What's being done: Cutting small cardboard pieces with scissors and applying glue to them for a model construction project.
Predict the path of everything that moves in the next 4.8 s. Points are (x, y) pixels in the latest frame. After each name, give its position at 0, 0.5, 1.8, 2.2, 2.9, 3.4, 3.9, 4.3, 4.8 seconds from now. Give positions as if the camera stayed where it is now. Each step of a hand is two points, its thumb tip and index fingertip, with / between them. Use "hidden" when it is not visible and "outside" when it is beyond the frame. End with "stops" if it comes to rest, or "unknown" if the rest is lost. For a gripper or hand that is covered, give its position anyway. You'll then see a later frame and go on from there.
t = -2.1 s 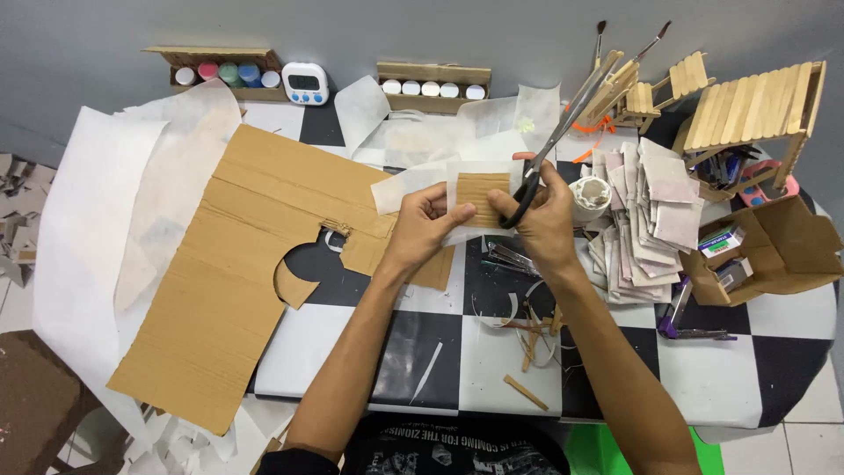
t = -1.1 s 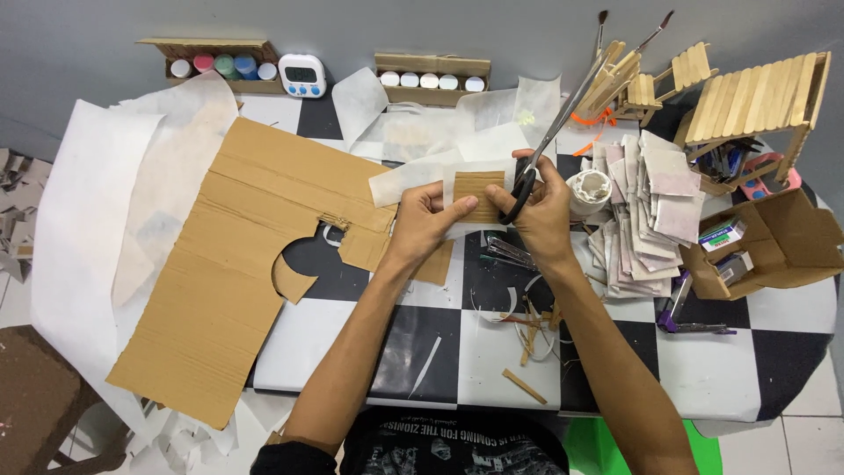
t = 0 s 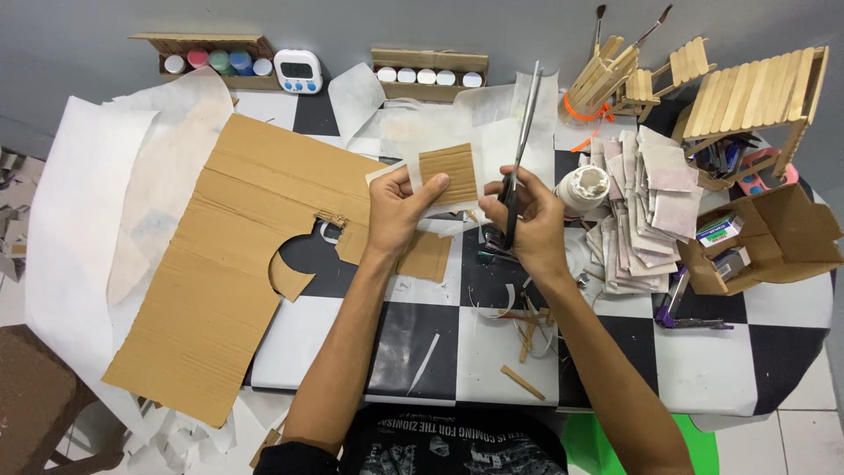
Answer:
black-handled scissors: (520, 158) (521, 152) (530, 158) (525, 148) (534, 151) (478, 204) stops
small cardboard square: (448, 175) (460, 183) (459, 182) (462, 184) (458, 186) (425, 165) (429, 170) stops
small white paper square: (444, 177) (460, 180) (459, 181) (461, 182) (459, 186) (424, 161) (427, 166) stops
left hand: (453, 173)/(446, 169) (465, 183)/(461, 178) (464, 180)/(461, 170) (464, 182)/(463, 171) (462, 182)/(459, 175) (427, 160)/(422, 157) (436, 162)/(429, 161) stops
right hand: (478, 201)/(498, 171) (477, 192)/(501, 161) (484, 183)/(508, 158) (479, 188)/(501, 158) (484, 183)/(514, 155) (454, 236)/(465, 206) (455, 233)/(464, 219) (457, 230)/(464, 224) (459, 228)/(464, 229)

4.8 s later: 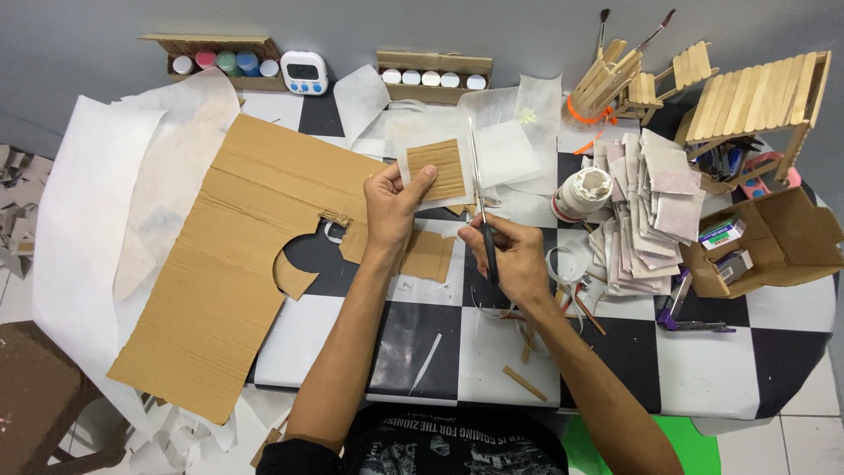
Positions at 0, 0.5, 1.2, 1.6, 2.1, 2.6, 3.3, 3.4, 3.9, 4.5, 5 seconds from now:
black-handled scissors: (481, 207) (542, 155) (535, 147) (553, 141) (540, 141) (524, 157) (549, 139) (558, 141) (565, 139) (494, 210) (492, 212)
small cardboard square: (437, 170) (464, 188) (468, 186) (460, 179) (459, 179) (458, 179) (484, 172) (490, 169) (495, 182) (455, 164) (456, 167)
small white paper square: (434, 166) (464, 185) (470, 185) (461, 180) (459, 177) (458, 177) (454, 224) stops
left hand: (443, 164)/(436, 164) (471, 181)/(466, 176) (472, 183)/(471, 179) (463, 177)/(462, 173) (465, 175)/(463, 171) (465, 174)/(461, 172) (486, 189)/(476, 176) (491, 182)/(485, 174) (501, 201)/(441, 126) (462, 148)/(459, 159) (461, 151)/(459, 161)
right hand: (463, 228)/(467, 230) (487, 193)/(516, 170) (482, 189)/(507, 161) (499, 170)/(523, 147) (491, 178)/(512, 152) (477, 183)/(508, 153) (494, 171)/(526, 144) (506, 162)/(538, 139) (508, 170)/(535, 147) (474, 244)/(467, 219) (475, 244)/(470, 228)

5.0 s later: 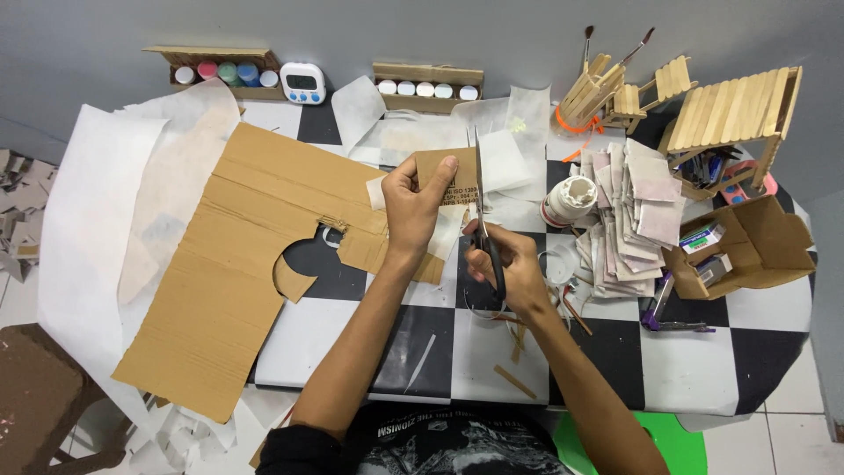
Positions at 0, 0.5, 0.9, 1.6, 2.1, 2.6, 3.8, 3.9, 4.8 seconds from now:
left hand: (452, 162)/(450, 171) (453, 165)/(450, 175) (455, 162)/(450, 172) (442, 145)/(437, 160) (450, 155)/(445, 166) (453, 156)/(448, 164) (463, 163)/(459, 168) (462, 164)/(458, 168) (467, 174)/(463, 178)

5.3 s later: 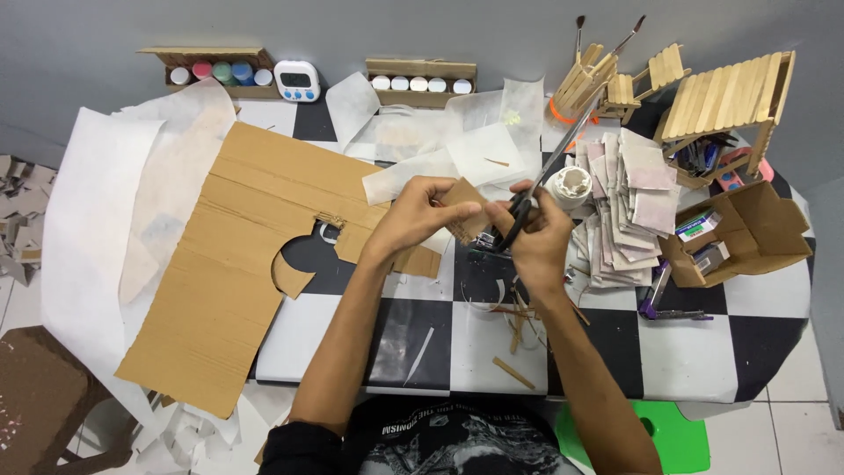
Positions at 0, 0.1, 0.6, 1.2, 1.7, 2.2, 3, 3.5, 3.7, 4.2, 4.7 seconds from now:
black-handled scissors: (537, 182) (526, 181) (483, 216) (476, 222) (475, 225) (476, 225) (479, 225) (480, 227) (480, 226) (479, 222) (478, 213)
small cardboard square: (466, 210) (464, 212) (444, 179) (439, 170) (438, 166) (441, 165) (443, 167) (447, 170) stops
left hand: (476, 209)/(472, 201) (479, 213)/(476, 190) (454, 157)/(450, 172) (445, 148)/(443, 166) (439, 145)/(442, 160) (442, 146)/(447, 158) (443, 147)/(446, 160) (447, 147)/(448, 162) (451, 149)/(451, 163) (454, 151)/(454, 163) (458, 156)/(457, 170)
right hand: (485, 205)/(507, 188) (484, 208)/(504, 186) (457, 251)/(461, 226) (454, 254)/(453, 236) (460, 257)/(462, 236) (463, 258)/(462, 241) (464, 255)/(462, 241) (464, 252)/(463, 247) (463, 254)/(462, 247) (464, 244)/(465, 241) (461, 233)/(461, 237)

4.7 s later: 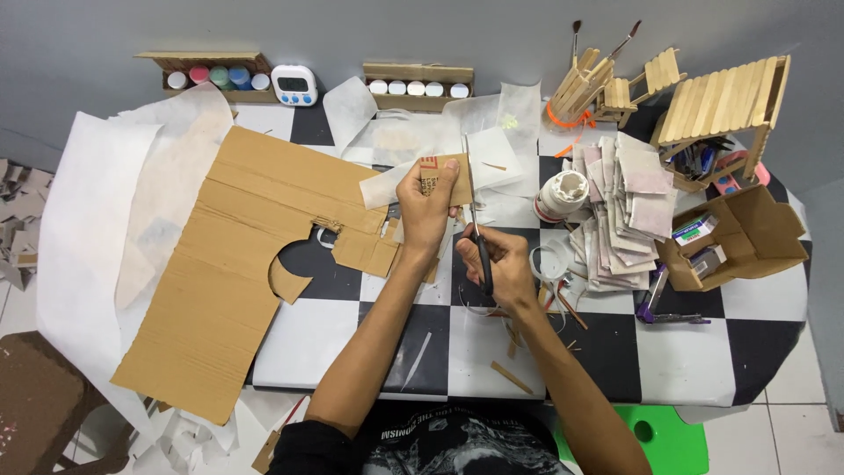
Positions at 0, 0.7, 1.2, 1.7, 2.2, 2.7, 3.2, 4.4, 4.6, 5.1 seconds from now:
black-handled scissors: (475, 219) (471, 218) (486, 204) (484, 199) (487, 196) (445, 239) (434, 247) (427, 215) stops
small cardboard square: (446, 181) (442, 186) (446, 184) (426, 158) (413, 156) (371, 156) (413, 148) (443, 159) (448, 160) (453, 161)
left hand: (454, 162)/(454, 176) (452, 170)/(451, 180) (453, 165)/(454, 180) (403, 151)/(424, 150) (424, 156)/(415, 151) (377, 145)/(368, 144) (397, 153)/(418, 133) (460, 178)/(430, 134) (464, 180)/(437, 137) (469, 183)/(442, 140)
right hand: (458, 239)/(458, 243) (455, 233)/(455, 238) (463, 221)/(465, 221) (473, 228)/(482, 202) (472, 224)/(486, 195) (459, 264)/(449, 248) (454, 276)/(447, 272) (452, 223)/(449, 217) (448, 232)/(448, 230) (442, 243)/(448, 244)

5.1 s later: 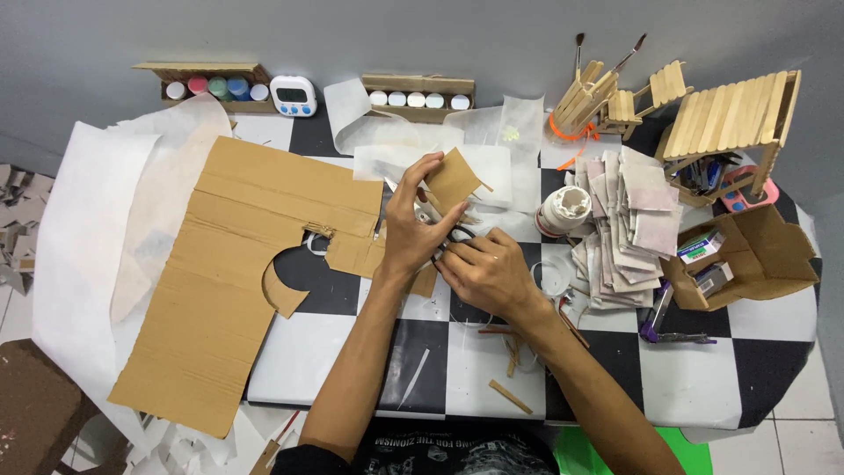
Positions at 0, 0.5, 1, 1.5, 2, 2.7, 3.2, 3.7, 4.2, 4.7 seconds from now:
small cardboard square: (451, 179) (449, 178) (481, 202) (455, 193) (459, 191) (462, 194) (463, 194) (465, 195) (468, 196) (476, 205)
thin metal glue applicator: hidden hidden hidden hidden (582, 200) (588, 202) (583, 201) (594, 198) (602, 195) (613, 201)
left hand: (468, 201)/(440, 158) (466, 200)/(434, 156) (493, 230)/(481, 176) (446, 188)/(450, 182) (449, 189)/(453, 181) (454, 190)/(458, 182) (456, 190)/(461, 182) (458, 191)/(462, 181) (461, 192)/(466, 185) (470, 198)/(476, 202)
right hand: (440, 260)/(446, 261) (445, 249)/(448, 251) (501, 205)/(496, 205) (514, 211)/(518, 205) (588, 203)/(582, 195) (602, 186)/(593, 193) (578, 192)/(576, 195) (601, 186)/(603, 191) (631, 186)/(625, 190) (680, 196)/(666, 197)

